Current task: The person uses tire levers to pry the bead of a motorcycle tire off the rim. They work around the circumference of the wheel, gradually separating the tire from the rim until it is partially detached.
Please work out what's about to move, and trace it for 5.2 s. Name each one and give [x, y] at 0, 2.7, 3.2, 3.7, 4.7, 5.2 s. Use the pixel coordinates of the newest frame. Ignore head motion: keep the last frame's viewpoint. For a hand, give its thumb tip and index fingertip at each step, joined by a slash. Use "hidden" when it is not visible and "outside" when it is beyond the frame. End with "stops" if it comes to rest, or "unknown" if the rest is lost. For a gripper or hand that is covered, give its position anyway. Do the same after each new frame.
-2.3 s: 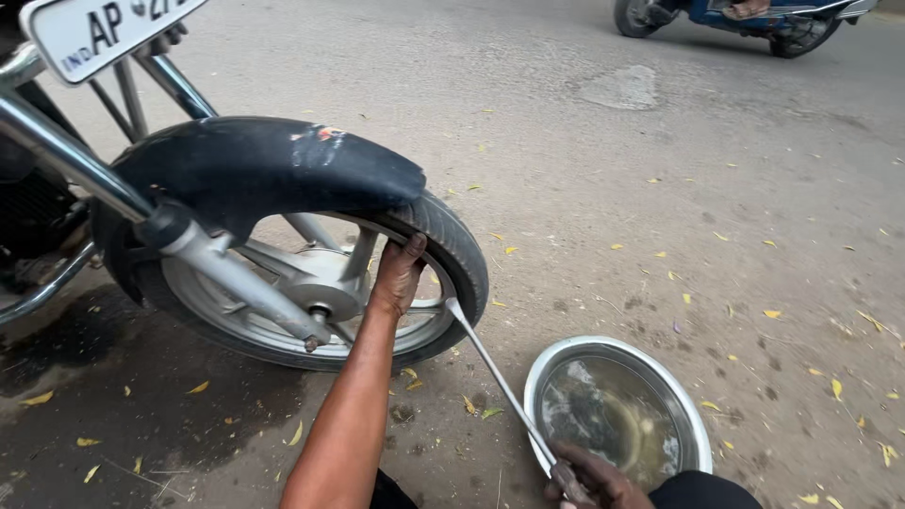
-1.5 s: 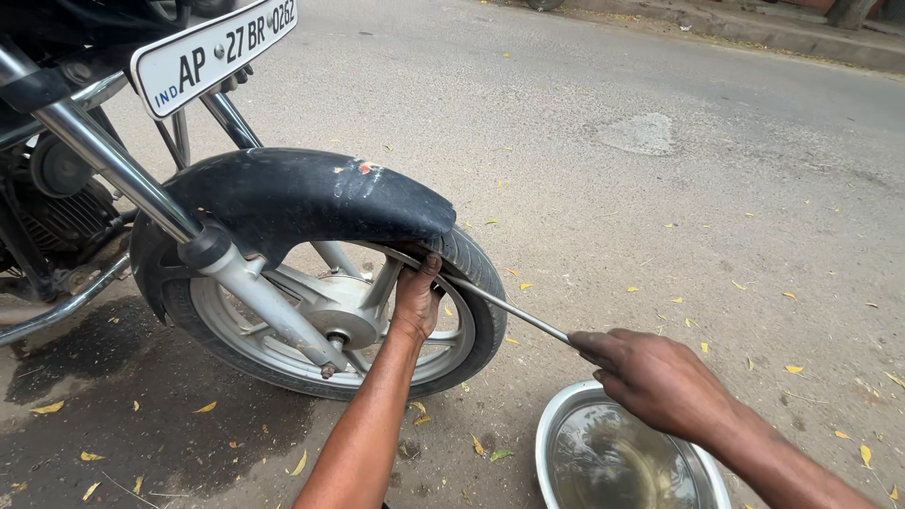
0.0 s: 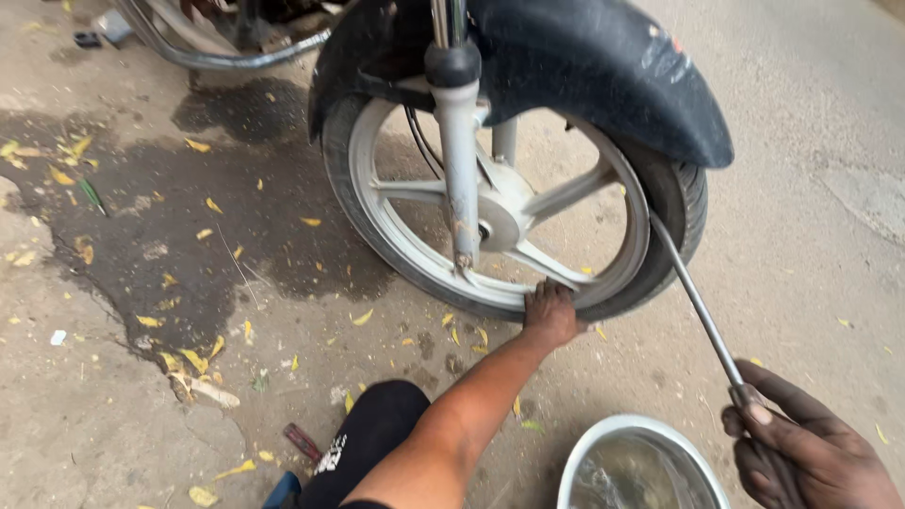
long screwdriver with brown handle: [723, 353] hidden hidden [795, 251] [828, 252] [828, 252]
small green-handled tool: [93, 195] [93, 195] [124, 230] hidden hidden hidden
left hand: [595, 329]/[561, 283] [160, 243]/[109, 207] [164, 250]/[112, 246] [297, 285]/[286, 272] [531, 113]/[539, 109] [527, 120]/[535, 113]

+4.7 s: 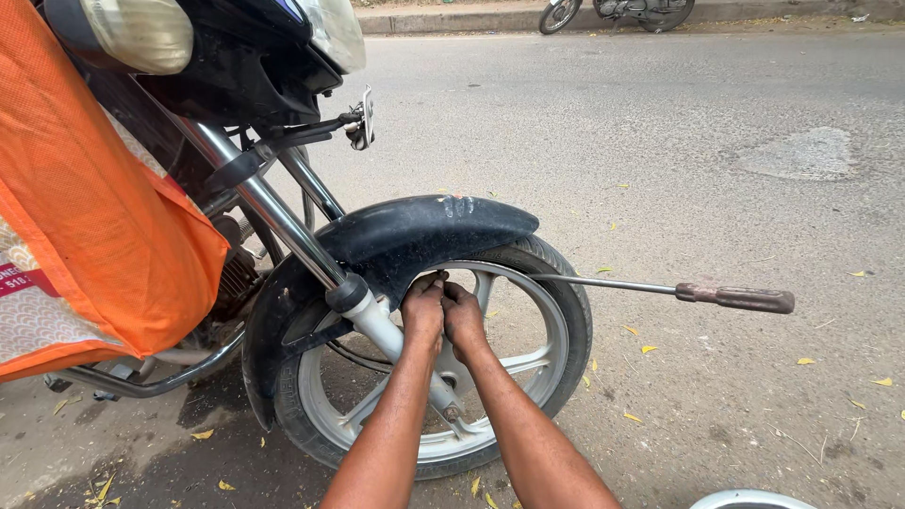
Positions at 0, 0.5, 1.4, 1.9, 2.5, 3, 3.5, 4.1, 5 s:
right hand: [436, 286]/[430, 276] [441, 289]/[438, 281] [448, 296]/[448, 293] [446, 302]/[448, 303] [449, 300]/[451, 297] [451, 301]/[457, 302] [446, 304]/[446, 296] [446, 296]/[447, 292] [453, 301]/[453, 291]

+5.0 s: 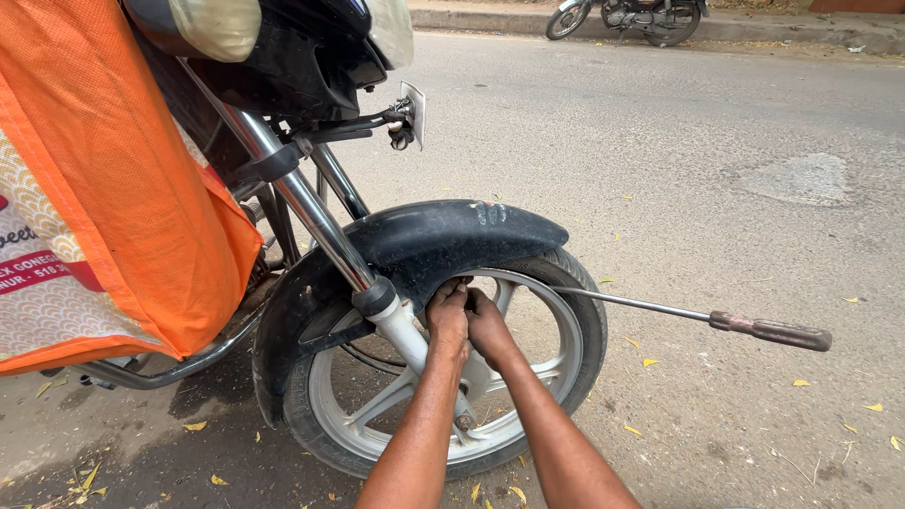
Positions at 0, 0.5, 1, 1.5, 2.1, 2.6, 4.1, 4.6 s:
long screwdriver with brown handle: [693, 314] [693, 314] [693, 314] [693, 314] [693, 314] [693, 314] [675, 426] [724, 396]
small green-handled tool: hidden hidden hidden hidden [484, 332] outside outside outside
left hand: [462, 287]/[467, 275] [460, 289]/[464, 281] [458, 287]/[465, 279] [458, 291]/[463, 283] [454, 288]/[462, 274] [509, 301]/[501, 279] [634, 397]/[583, 348] [596, 416]/[572, 386]
right hand: [462, 306]/[462, 295] [463, 303]/[470, 303] [456, 309]/[456, 300] [462, 314]/[467, 311] [476, 351]/[493, 346] outside [710, 505]/[700, 469] [775, 449]/[746, 439]

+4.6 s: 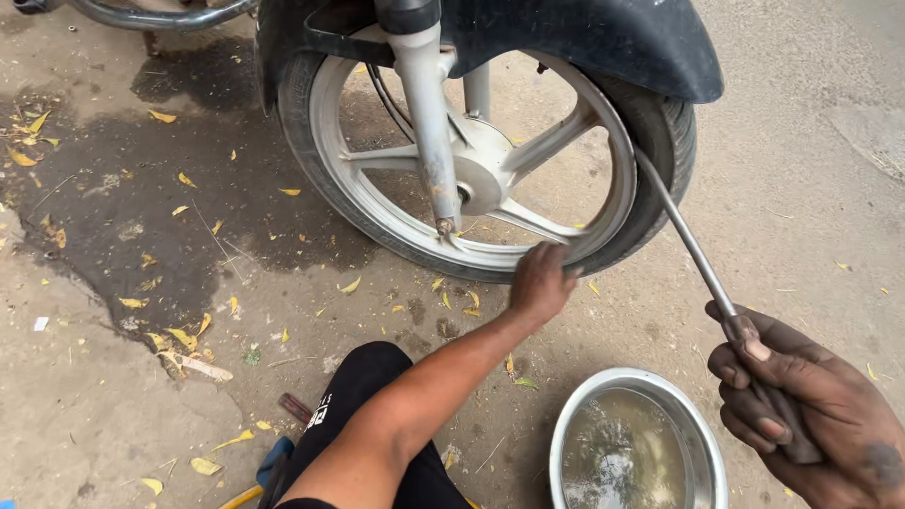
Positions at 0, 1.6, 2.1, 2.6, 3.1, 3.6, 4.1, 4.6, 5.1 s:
long screwdriver with brown handle: [720, 297] hidden hidden [749, 195] [758, 179] [744, 186] [728, 196] [706, 207] [671, 243]
left hand: [582, 268]/[573, 235] [436, 253]/[428, 224] [310, 141]/[300, 124] [318, 117]/[355, 112] [331, 55]/[363, 17] [373, 179]/[373, 159] [333, 171]/[336, 157] [350, 213]/[351, 184] [390, 242]/[399, 223]

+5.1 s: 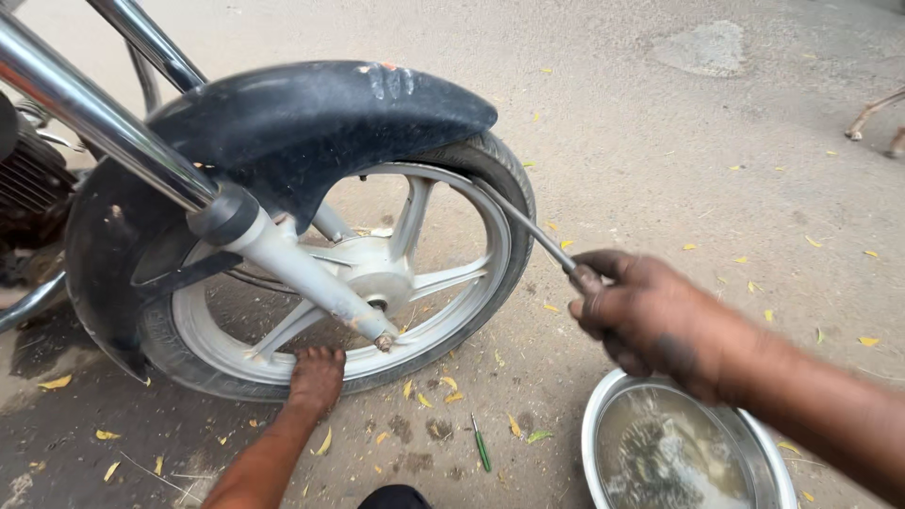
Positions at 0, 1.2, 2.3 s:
long screwdriver with brown handle: [563, 260] [491, 316] [426, 273]
left hand: [336, 375]/[336, 352] [445, 183]/[424, 181] [430, 268]/[380, 219]
right hand: [561, 307]/[567, 277] [481, 386]/[504, 338] [553, 263]/[521, 258]

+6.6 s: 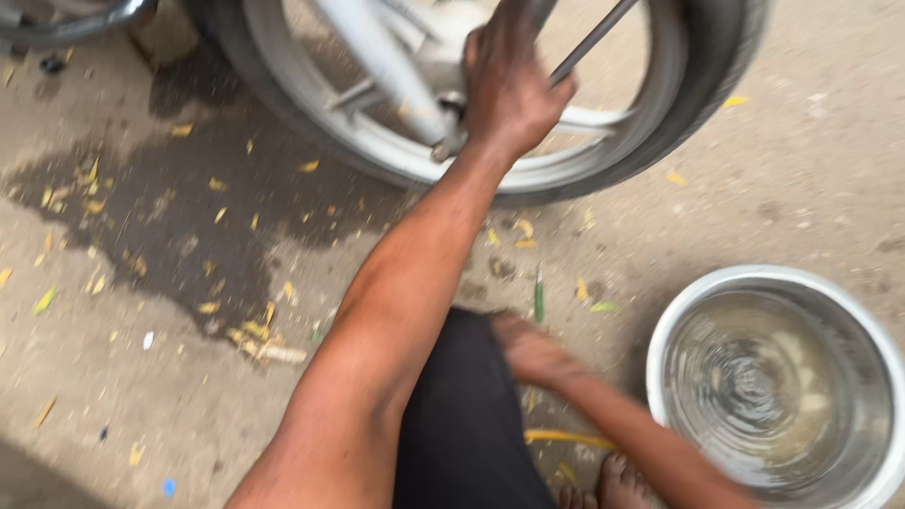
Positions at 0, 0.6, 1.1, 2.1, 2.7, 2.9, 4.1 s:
long screwdriver with brown handle: [554, 79] [539, 90] [547, 87] [523, 116] [531, 202] [545, 231] [503, 178]
short screwdriver with dark red handle: hidden [533, 294] [752, 244] [695, 190] [719, 161] [695, 161] [701, 161]
left hand: [577, 65]/outside [557, 84]/outside [563, 85]/outside [540, 116]/[500, 16] [555, 161]/[546, 107] [574, 174]/[560, 148] [491, 193]/[505, 145]
right hand: [496, 361]/[487, 346] [540, 250]/[529, 248] [742, 272]/[733, 271] [706, 215]/[699, 208] [716, 199]/[725, 165] [726, 186]/[731, 159] [708, 189]/[695, 168]

